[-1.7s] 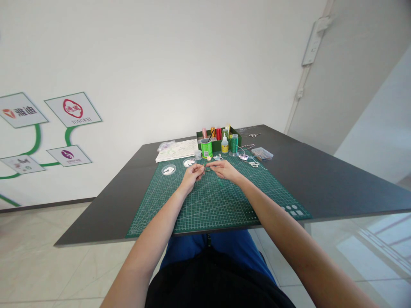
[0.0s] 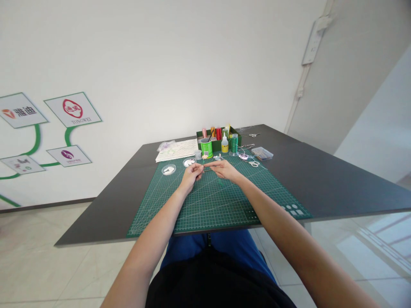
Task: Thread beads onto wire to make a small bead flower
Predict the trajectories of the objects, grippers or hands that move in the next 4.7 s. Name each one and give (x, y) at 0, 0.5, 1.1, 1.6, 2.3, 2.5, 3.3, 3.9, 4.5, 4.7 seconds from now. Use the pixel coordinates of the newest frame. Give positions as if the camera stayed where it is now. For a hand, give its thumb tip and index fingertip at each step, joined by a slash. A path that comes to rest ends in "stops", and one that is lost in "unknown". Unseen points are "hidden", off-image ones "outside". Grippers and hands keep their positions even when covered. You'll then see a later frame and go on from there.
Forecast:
small pink flower on a green thread-wrapped wire stem: (205, 159) (205, 159) (204, 159) (202, 158) (205, 162) (205, 165) (215, 178) (220, 177) (213, 167) (210, 164)
left hand: (205, 166)/(202, 169) (205, 167)/(202, 168) (204, 166)/(201, 169) (203, 165)/(201, 169) (201, 169)/(200, 170) (201, 170)/(201, 171) (208, 178)/(209, 180) (213, 179)/(212, 180) (208, 170)/(207, 171) (205, 168)/(203, 168)

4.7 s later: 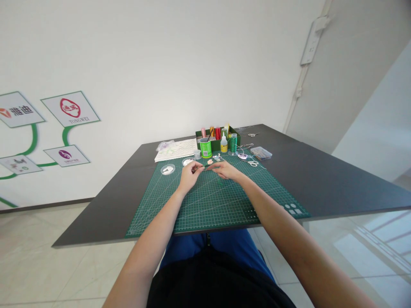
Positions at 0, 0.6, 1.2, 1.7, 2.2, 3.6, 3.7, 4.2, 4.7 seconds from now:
small pink flower on a green thread-wrapped wire stem: (209, 163) (201, 159) (192, 162) (191, 159) (199, 165) (219, 182) (219, 183) (221, 182) (220, 177)
left hand: (204, 168)/(203, 168) (198, 164)/(197, 165) (191, 161)/(190, 162) (187, 165)/(188, 165) (193, 169)/(195, 170) (213, 182)/(213, 183) (213, 182)/(213, 183) (215, 181)/(214, 182) (214, 176)/(213, 178)
right hand: (212, 171)/(206, 170) (210, 175)/(205, 176) (210, 176)/(206, 179) (210, 178)/(206, 182) (211, 175)/(204, 177) (215, 162)/(208, 162) (215, 162)/(208, 161) (215, 162)/(209, 160) (215, 167)/(209, 166)

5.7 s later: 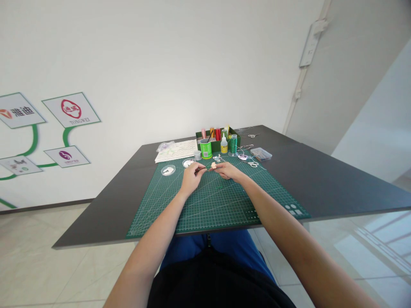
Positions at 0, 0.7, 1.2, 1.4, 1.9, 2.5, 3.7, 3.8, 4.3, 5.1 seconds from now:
small pink flower on a green thread-wrapped wire stem: (212, 166) (205, 160) (195, 157) (192, 156) (192, 156) (194, 156) (197, 158) (198, 159) (208, 163) (209, 164)
left hand: (206, 169)/(206, 171) (202, 166)/(201, 164) (197, 163)/(194, 161) (194, 162)/(191, 160) (193, 162)/(191, 161) (195, 163)/(192, 161) (195, 164)/(194, 163) (195, 164)/(194, 163) (206, 169)/(205, 168) (204, 169)/(204, 169)
right hand: (214, 172)/(209, 172) (213, 174)/(207, 175) (217, 163)/(211, 161) (221, 158)/(218, 158) (225, 157)/(226, 156) (229, 158)/(237, 147) (225, 151)/(211, 149) (227, 151)/(209, 150) (212, 172)/(206, 159) (208, 173)/(204, 171)

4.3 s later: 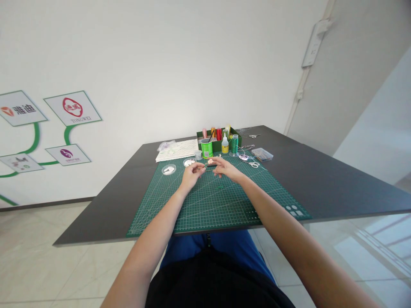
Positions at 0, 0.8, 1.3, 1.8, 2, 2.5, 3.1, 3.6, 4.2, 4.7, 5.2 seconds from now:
small pink flower on a green thread-wrapped wire stem: (209, 163) (209, 164) (208, 163) (207, 162) (206, 162) (207, 167) (212, 174) (218, 180) (221, 184) (223, 183) (222, 179)
left hand: (207, 169)/(205, 168) (205, 169)/(204, 168) (204, 168)/(204, 168) (204, 168)/(203, 167) (203, 167)/(202, 167) (202, 172)/(204, 171) (205, 176)/(208, 176) (209, 180)/(212, 181) (214, 184)/(215, 184) stops
right hand: (212, 172)/(206, 159) (208, 173)/(204, 171) (207, 167)/(204, 169) (209, 170)/(203, 170) (209, 173)/(202, 172) (209, 174)/(203, 175) (212, 169)/(206, 170) (213, 165)/(207, 167) (214, 163)/(209, 163) (216, 164)/(212, 165) (216, 165)/(212, 167)

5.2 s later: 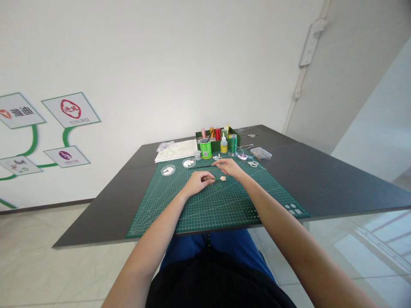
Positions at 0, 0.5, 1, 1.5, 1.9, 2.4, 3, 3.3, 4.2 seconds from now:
small pink flower on a green thread-wrapped wire stem: (222, 179) (217, 171) (208, 162) (199, 157) (190, 154) (185, 154) (175, 152) (175, 152) (208, 162)
left hand: (215, 182)/(215, 181) (212, 175)/(210, 174) (204, 167)/(203, 167) (198, 163)/(197, 162) (191, 159)/(189, 160) (188, 159)/(185, 159) (179, 157)/(177, 157) (179, 157)/(176, 157) (206, 168)/(204, 166)
right hand: (216, 165)/(212, 166) (215, 167)/(212, 168) (214, 170)/(210, 171) (212, 172)/(208, 174) (214, 165)/(207, 165) (221, 161)/(220, 161) (239, 158)/(236, 157) (249, 157)/(246, 155) (203, 176)/(200, 171)

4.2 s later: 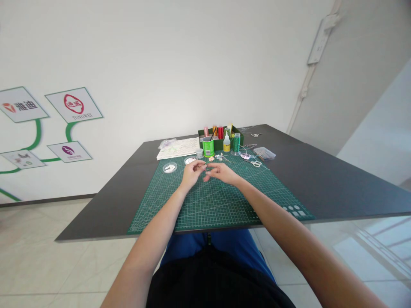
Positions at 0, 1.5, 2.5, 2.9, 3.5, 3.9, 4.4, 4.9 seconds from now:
small pink flower on a green thread-wrapped wire stem: (210, 161) (176, 149) (208, 161) (206, 160) (205, 162) (208, 168) (218, 176) (218, 173)
left hand: (208, 167)/(206, 164) (180, 155)/(177, 154) (205, 165)/(204, 164) (204, 165)/(202, 164) (201, 167)/(201, 166) (204, 172)/(206, 172) (210, 178)/(212, 178) (213, 176)/(212, 175)
right hand: (205, 174)/(202, 169) (240, 160)/(237, 161) (206, 173)/(202, 159) (207, 170)/(203, 169) (208, 175)/(202, 175) (209, 170)/(204, 171) (213, 165)/(208, 166) (215, 164)/(210, 164)

